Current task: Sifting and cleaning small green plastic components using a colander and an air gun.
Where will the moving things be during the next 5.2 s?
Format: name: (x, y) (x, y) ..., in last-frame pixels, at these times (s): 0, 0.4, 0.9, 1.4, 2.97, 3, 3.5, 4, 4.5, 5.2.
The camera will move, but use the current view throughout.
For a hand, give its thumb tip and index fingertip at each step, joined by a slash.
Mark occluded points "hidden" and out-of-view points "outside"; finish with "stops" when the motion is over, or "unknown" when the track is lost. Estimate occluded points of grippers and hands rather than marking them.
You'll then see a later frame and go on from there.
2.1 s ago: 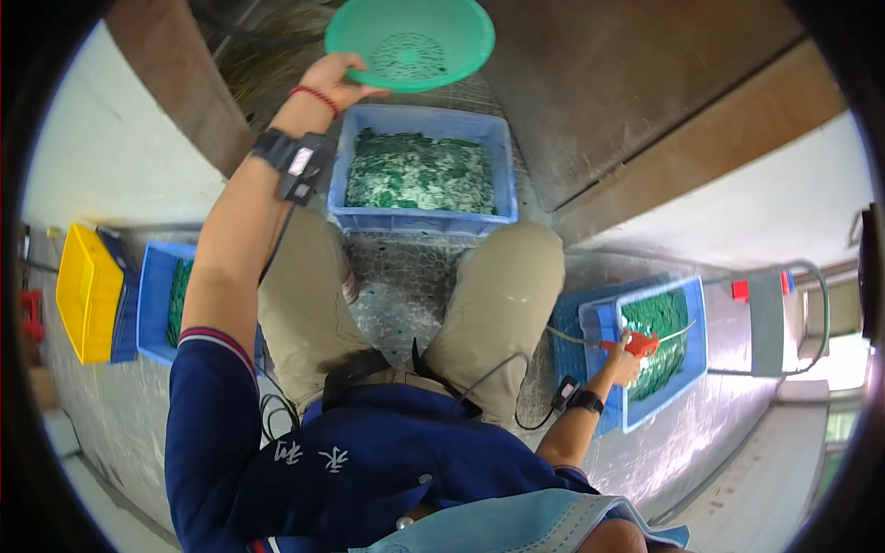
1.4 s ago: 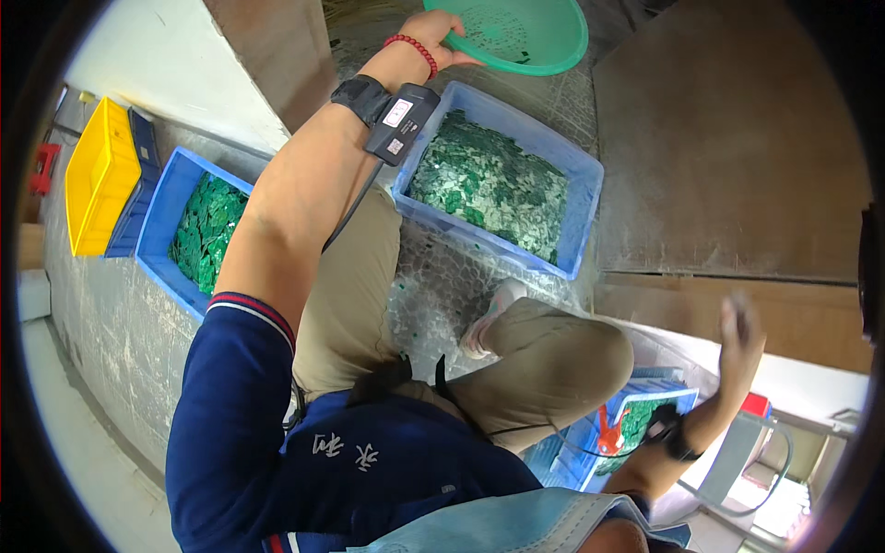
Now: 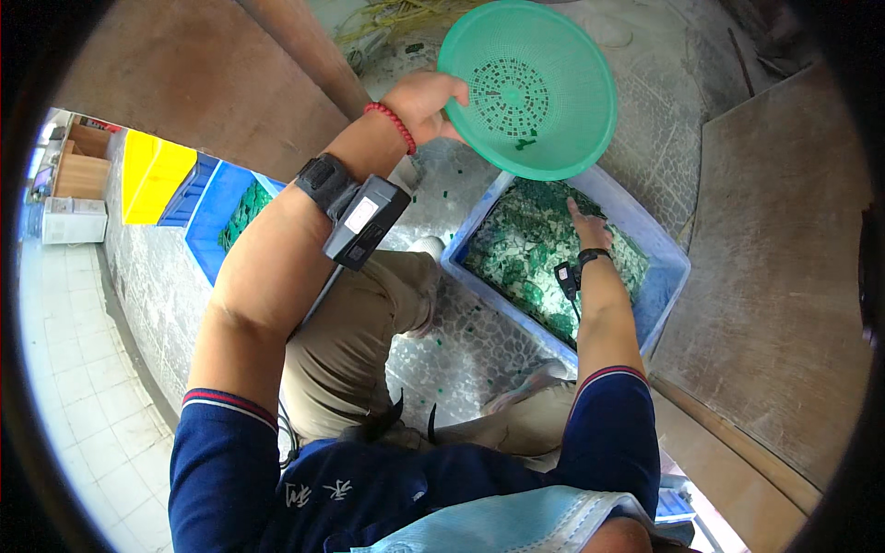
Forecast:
green plastic colander: (527, 91) (525, 92) (517, 93) (516, 94) (506, 94) (508, 96) (508, 93) (505, 134) (572, 179) (543, 132)
bunch of green plastic pieces: hidden hidden hidden hidden hidden hidden (537, 189) (578, 225) (604, 177) (523, 159)
left hand: (471, 100)/(478, 90) (470, 100)/(477, 90) (463, 100)/(469, 90) (463, 99)/(469, 90) (451, 103)/(456, 91) (451, 104)/(455, 91) (452, 101)/(458, 92) (454, 144)/(462, 127) (529, 172)/(530, 166) (492, 173)/(488, 155)
right hand: (571, 206)/(608, 226) (565, 202)/(601, 223) (569, 199)/(598, 225) (552, 181)/(561, 190) (526, 167)/(547, 170) (526, 167)/(546, 169) (528, 196)/(549, 195) (560, 237)/(594, 229) (594, 187)/(604, 172) (504, 260)/(517, 221)

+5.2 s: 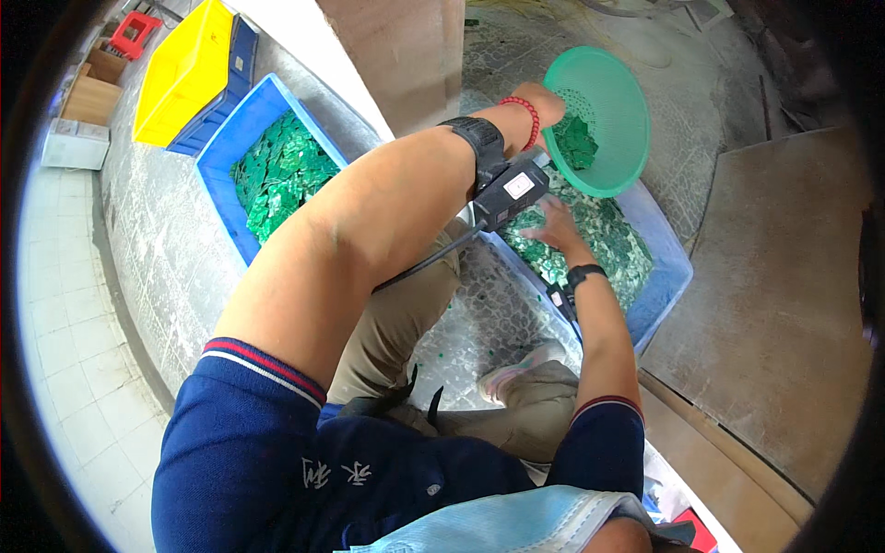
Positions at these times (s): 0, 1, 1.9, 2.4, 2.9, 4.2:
green plastic colander: (596, 122) (589, 125) (605, 149) (593, 124) (598, 119) (596, 131)
bunch of green plastic pieces: (573, 141) (562, 143) (588, 171) hidden hidden hidden
bunch of green plastic pieces: hidden (538, 250) (622, 143) (576, 142) (584, 139) (576, 149)
bunch of green plastic pieces: hidden hidden hidden hidden (557, 256) (658, 226)
left hand: (543, 147)/(540, 131) (548, 136)/(543, 129) (571, 133)/(568, 140) (552, 117)/(540, 122) (548, 147)/(540, 124) (562, 124)/(554, 123)
right hand: (527, 234)/(544, 200) (557, 265)/(546, 240) (627, 170)/(641, 141) (607, 243)/(630, 220) (551, 284)/(557, 243) (649, 242)/(667, 225)

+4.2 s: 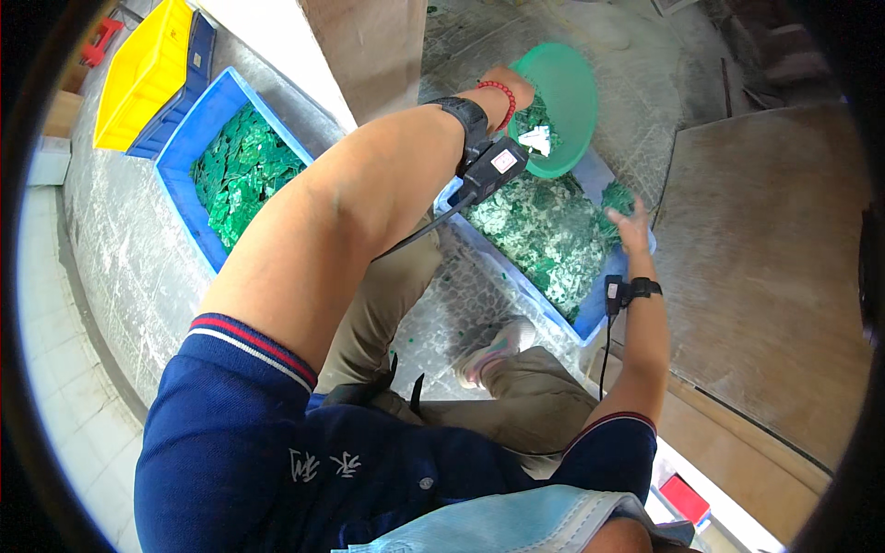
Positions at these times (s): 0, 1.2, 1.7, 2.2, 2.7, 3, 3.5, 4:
green plastic colander: (553, 109) (544, 104) (557, 103) (547, 114) (551, 113) (550, 116) (539, 116) (591, 147)
bunch of green plastic pieces: (534, 127) (525, 105) (541, 104) (529, 117) (532, 116) (531, 118) (520, 119) hidden
bunch of green plastic pieces: (618, 199) (557, 151) (568, 151) (554, 165) (555, 163) (554, 166) (543, 165) hidden
bunch of green plastic pieces: hidden hidden hidden hidden (551, 234) (568, 236) (596, 225) (621, 167)
left hand: (519, 103)/(511, 103) (488, 131)/(486, 105) (506, 131)/(506, 106) (509, 133)/(497, 110) (513, 100)/(508, 105) (515, 105)/(510, 109) (503, 98)/(491, 104) (562, 154)/(553, 149)
right hand: (610, 215)/(628, 197) (574, 224)/(595, 219) (543, 226)/(571, 207) (544, 253)/(564, 230) (546, 251)/(561, 226) (555, 253)/(573, 232) (588, 234)/(597, 223) (623, 155)/(638, 146)

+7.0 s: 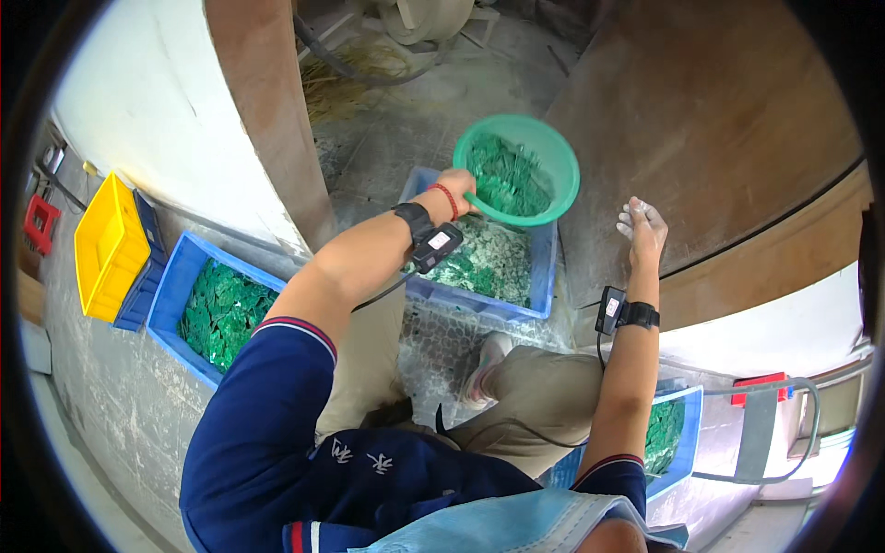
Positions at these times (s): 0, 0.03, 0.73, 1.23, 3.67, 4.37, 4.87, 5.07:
green plastic colander: (516, 170) (516, 162) (479, 164) (489, 167) (490, 144) (391, 103) (457, 119) (462, 125)
orange air gun: hidden hidden hidden hidden (691, 268) (493, 192) (529, 182) (509, 185)
bunch of green plastic pieces: (507, 176) (510, 169) (475, 172) (482, 170) (487, 146) (389, 111) (448, 127) (454, 130)
left hand: (475, 190)/(471, 184) (475, 184)/(471, 177) (437, 188)/(441, 180) (455, 189)/(456, 181) (468, 170)/(464, 173) (394, 146)/(395, 143) (434, 148)/(422, 137) (438, 152)/(425, 135)
right hand: (635, 204)/(632, 207) (636, 203)/(633, 206) (612, 193)/(610, 195) (614, 202)/(612, 204) (677, 265)/(677, 255) (494, 218)/(506, 220) (518, 195)/(531, 205) (503, 199)/(518, 204)

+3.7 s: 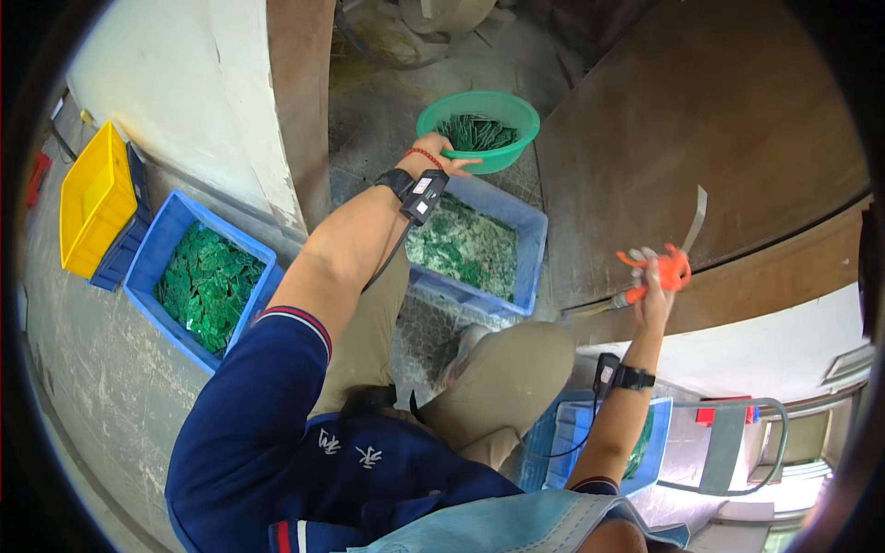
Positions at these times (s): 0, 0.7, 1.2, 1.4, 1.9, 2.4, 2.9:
green plastic colander: (478, 131) (384, 80) (451, 103) (456, 109) (452, 107) (460, 114) (449, 122)
orange air gun: (671, 270) (481, 179) (518, 172) (498, 173) (511, 174) (504, 176) (534, 176)
bunch of green plastic pieces: (476, 133) (381, 87) (441, 109) (447, 113) (444, 110) (456, 118) (441, 127)
left hand: (454, 155)/(448, 158) (383, 124)/(382, 121) (425, 129)/(412, 117) (428, 134)/(416, 115) (422, 132)/(416, 111) (428, 136)/(424, 114) (417, 148)/(423, 144)
right hand: (657, 265)/(657, 256) (480, 204)/(491, 207) (506, 184)/(517, 195) (491, 186)/(505, 193) (503, 190)/(516, 196) (494, 191)/(508, 195) (519, 187)/(524, 199)

